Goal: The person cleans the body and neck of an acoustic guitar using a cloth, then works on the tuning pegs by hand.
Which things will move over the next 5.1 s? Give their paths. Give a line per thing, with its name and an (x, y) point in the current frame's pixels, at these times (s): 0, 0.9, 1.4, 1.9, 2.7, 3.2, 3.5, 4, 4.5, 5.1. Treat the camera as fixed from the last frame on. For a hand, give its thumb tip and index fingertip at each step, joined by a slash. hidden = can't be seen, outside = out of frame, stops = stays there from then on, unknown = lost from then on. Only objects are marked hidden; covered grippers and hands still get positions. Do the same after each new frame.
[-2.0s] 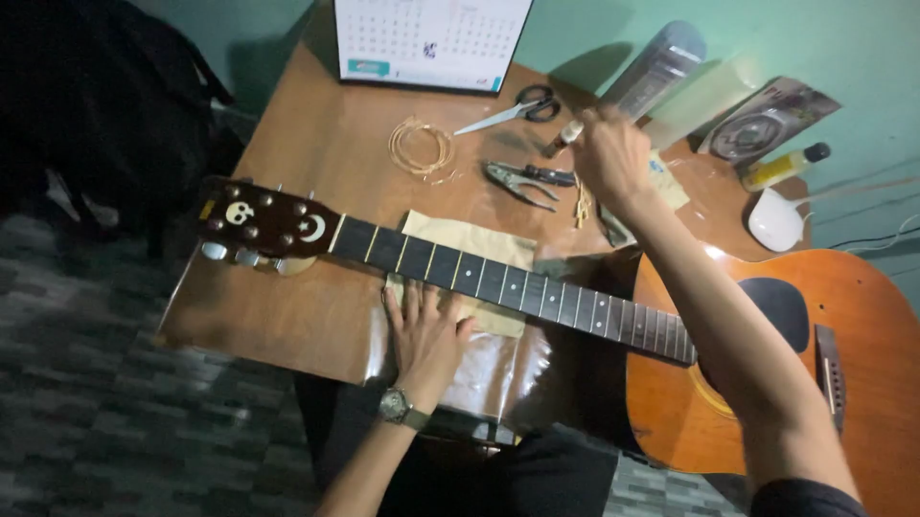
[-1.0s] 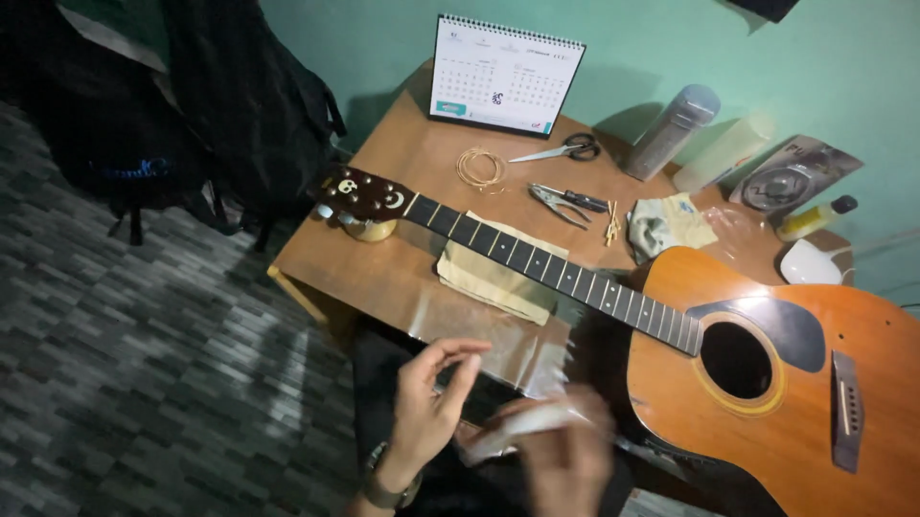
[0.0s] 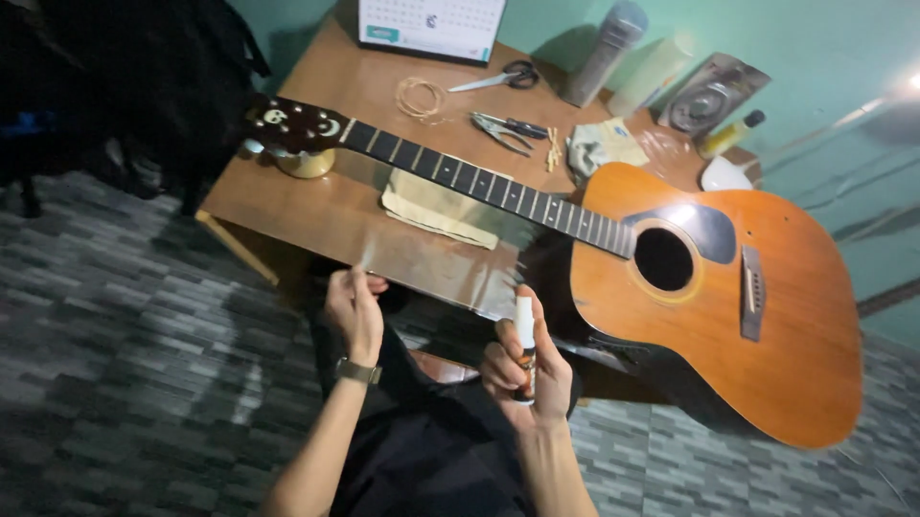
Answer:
small brown spray bottle with white top: (525, 345) hidden hidden hidden hidden hidden hidden hidden (470, 343) (498, 342)
left hand: (355, 268)/(367, 277) (417, 312)/(406, 324) (411, 309)/(403, 317) (412, 320)/(408, 315) (417, 309)/(409, 316) (403, 319)/(400, 321) (414, 308)/(406, 323) (412, 317)/(405, 313) (467, 296)/(493, 322) (490, 338)/(517, 311)
right hand: (540, 325)/(524, 292) (621, 247)/(631, 221) (551, 218)/(558, 196) (462, 187)/(467, 159) (382, 154)/(382, 126) (478, 183)/(481, 160) (433, 176)/(432, 152) (529, 216)/(539, 198) (467, 347)/(477, 305) (489, 351)/(492, 315)

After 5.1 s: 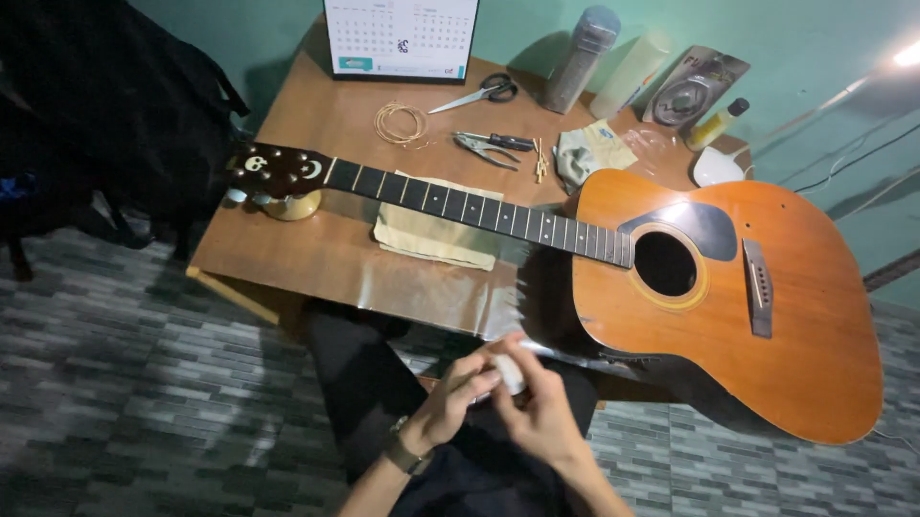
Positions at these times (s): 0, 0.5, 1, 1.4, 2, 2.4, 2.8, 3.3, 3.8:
small brown spray bottle with white top: (505, 375) (544, 62) (516, 101) stops
small beige polishing cloth: (607, 145) (607, 145) (607, 145) (608, 137) (619, 105) (639, 263) (611, 243) (607, 232) (575, 243)
left hand: (496, 375)/(520, 341) (461, 323)/(474, 320) (439, 304)/(449, 298) (436, 307)/(447, 300) (479, 291)/(484, 282) (643, 226)/(651, 202) (605, 208)/(599, 199) (525, 259)/(528, 253) (435, 253)/(433, 246)
right hand: (496, 385)/(495, 347) (542, 72)/(545, 30) (502, 111)/(528, 63) (605, 90)/(609, 100) (626, 107)/(629, 103) (668, 209)/(646, 209) (641, 234)/(651, 200) (598, 265)/(602, 250) (586, 238)/(598, 209)

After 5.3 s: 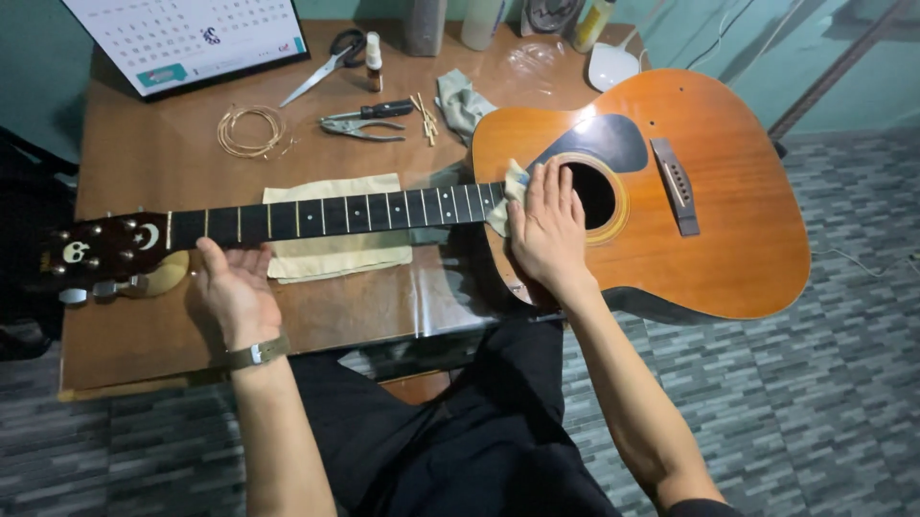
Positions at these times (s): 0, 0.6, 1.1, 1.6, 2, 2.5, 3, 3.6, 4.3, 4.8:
small beige polishing cloth: (509, 198) (454, 207) (209, 231) (255, 220) (289, 212) (280, 212) (466, 171) (506, 161) (553, 210) (519, 208)
left hand: (198, 236)/(220, 237) (211, 235)/(238, 243) (119, 266)/(184, 232) (144, 244)/(190, 234) (130, 252)/(190, 240) (132, 256)/(189, 246) (119, 249)/(170, 241) (125, 265)/(170, 251) (124, 264)/(164, 249) (123, 264)/(167, 241)
right hand: (511, 204)/(539, 168) (455, 214)/(470, 171) (207, 258)/(195, 197) (116, 230)/(178, 202) (291, 233)/(297, 192) (275, 224)/(294, 205) (462, 183)/(485, 143) (509, 170)/(525, 140) (553, 220)/(549, 205) (503, 229)/(489, 226)

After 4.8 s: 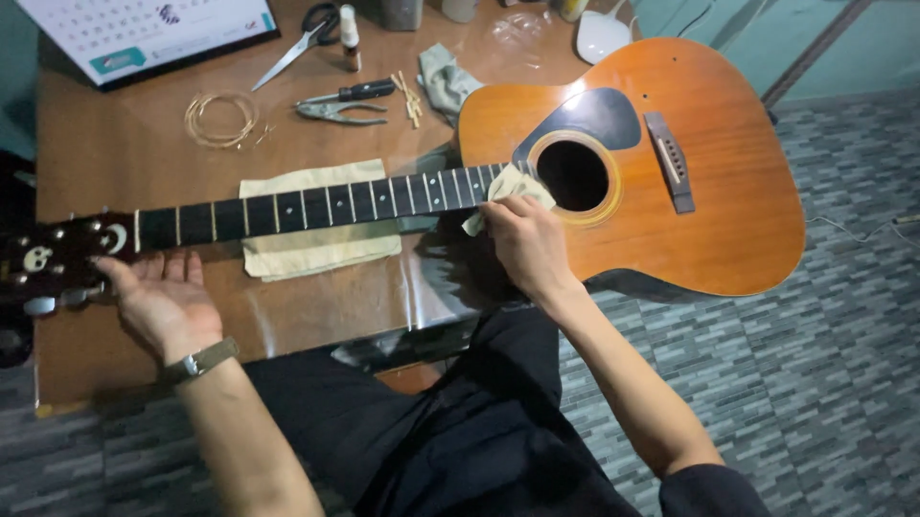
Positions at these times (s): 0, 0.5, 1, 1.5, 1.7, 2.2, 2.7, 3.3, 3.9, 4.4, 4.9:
small beige polishing cloth: (512, 191) (523, 206) (557, 191) (524, 192) (511, 193) (492, 172) (479, 157) (493, 150) (491, 143) (486, 153) (511, 148)
left hand: (92, 267)/(141, 239) (91, 268)/(138, 241) (92, 267)/(142, 252) (89, 268)/(137, 235) (91, 269)/(138, 239) (95, 271)/(141, 245) (94, 268)/(138, 254) (281, 263)/(275, 246) (444, 222)/(439, 188) stops
right hand: (496, 213)/(481, 210) (487, 239)/(478, 218) (548, 212)/(535, 214) (536, 202)/(542, 207) (524, 209)/(517, 211) (509, 169)/(503, 167) (501, 154)/(490, 160) (507, 166)/(505, 167) (497, 160)/(495, 156) (493, 176)/(485, 172) (520, 155)/(514, 149)

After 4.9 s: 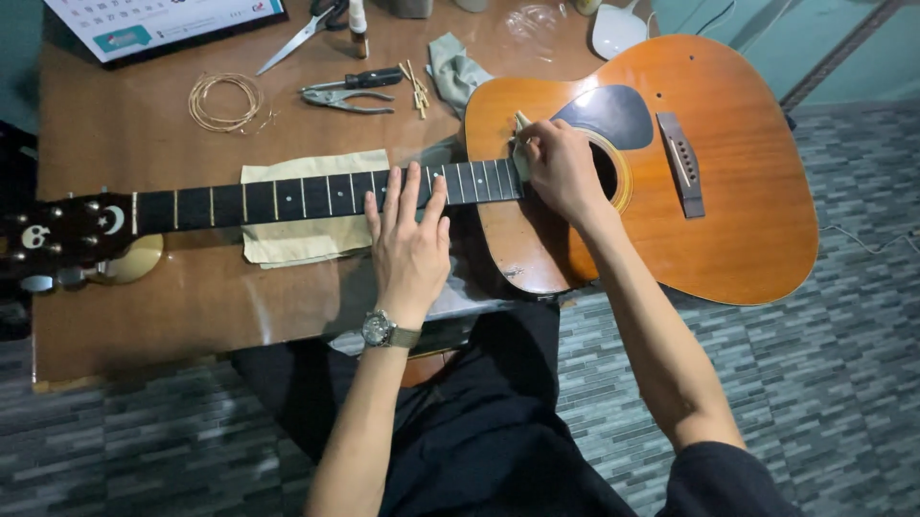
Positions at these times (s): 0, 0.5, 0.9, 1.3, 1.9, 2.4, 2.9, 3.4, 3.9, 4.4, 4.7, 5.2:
small beige polishing cloth: (520, 141) (522, 153) (538, 192) (464, 156) (472, 160) (452, 161) (530, 128) (461, 156) (452, 155) (518, 148) (521, 171) (518, 188)
right hand: (529, 147)/(522, 141) (535, 162)/(532, 156) (550, 204)/(545, 203) (470, 165)/(464, 164) (488, 163)/(488, 163) (463, 161)/(451, 166) (549, 137)/(537, 137) (471, 166)/(459, 136) (459, 164)/(454, 150) (531, 165)/(526, 154) (529, 180)/(533, 183) (507, 220)/(507, 212)

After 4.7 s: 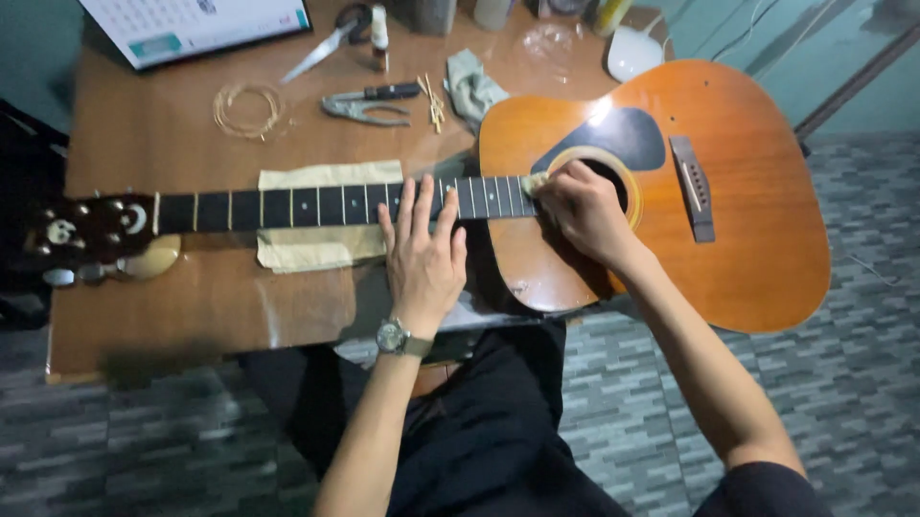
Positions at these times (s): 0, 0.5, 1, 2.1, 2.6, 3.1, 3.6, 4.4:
small beige polishing cloth: (533, 185) (530, 202) (524, 195) (462, 203) (479, 181) (551, 206) (550, 191) (498, 180)
left hand: (463, 229)/(455, 193) (454, 231)/(456, 193) (277, 225)/(215, 240) (229, 199)/(199, 215) (232, 207)/(198, 223) (225, 211)/(204, 219) (227, 211)/(206, 221) (232, 205)/(188, 221)
right hand: (541, 195)/(545, 197) (518, 233)/(517, 225) (547, 189)/(537, 188) (485, 211)/(468, 215) (500, 200)/(480, 198) (569, 221)/(554, 219) (574, 202)/(556, 198) (503, 201)/(497, 189)

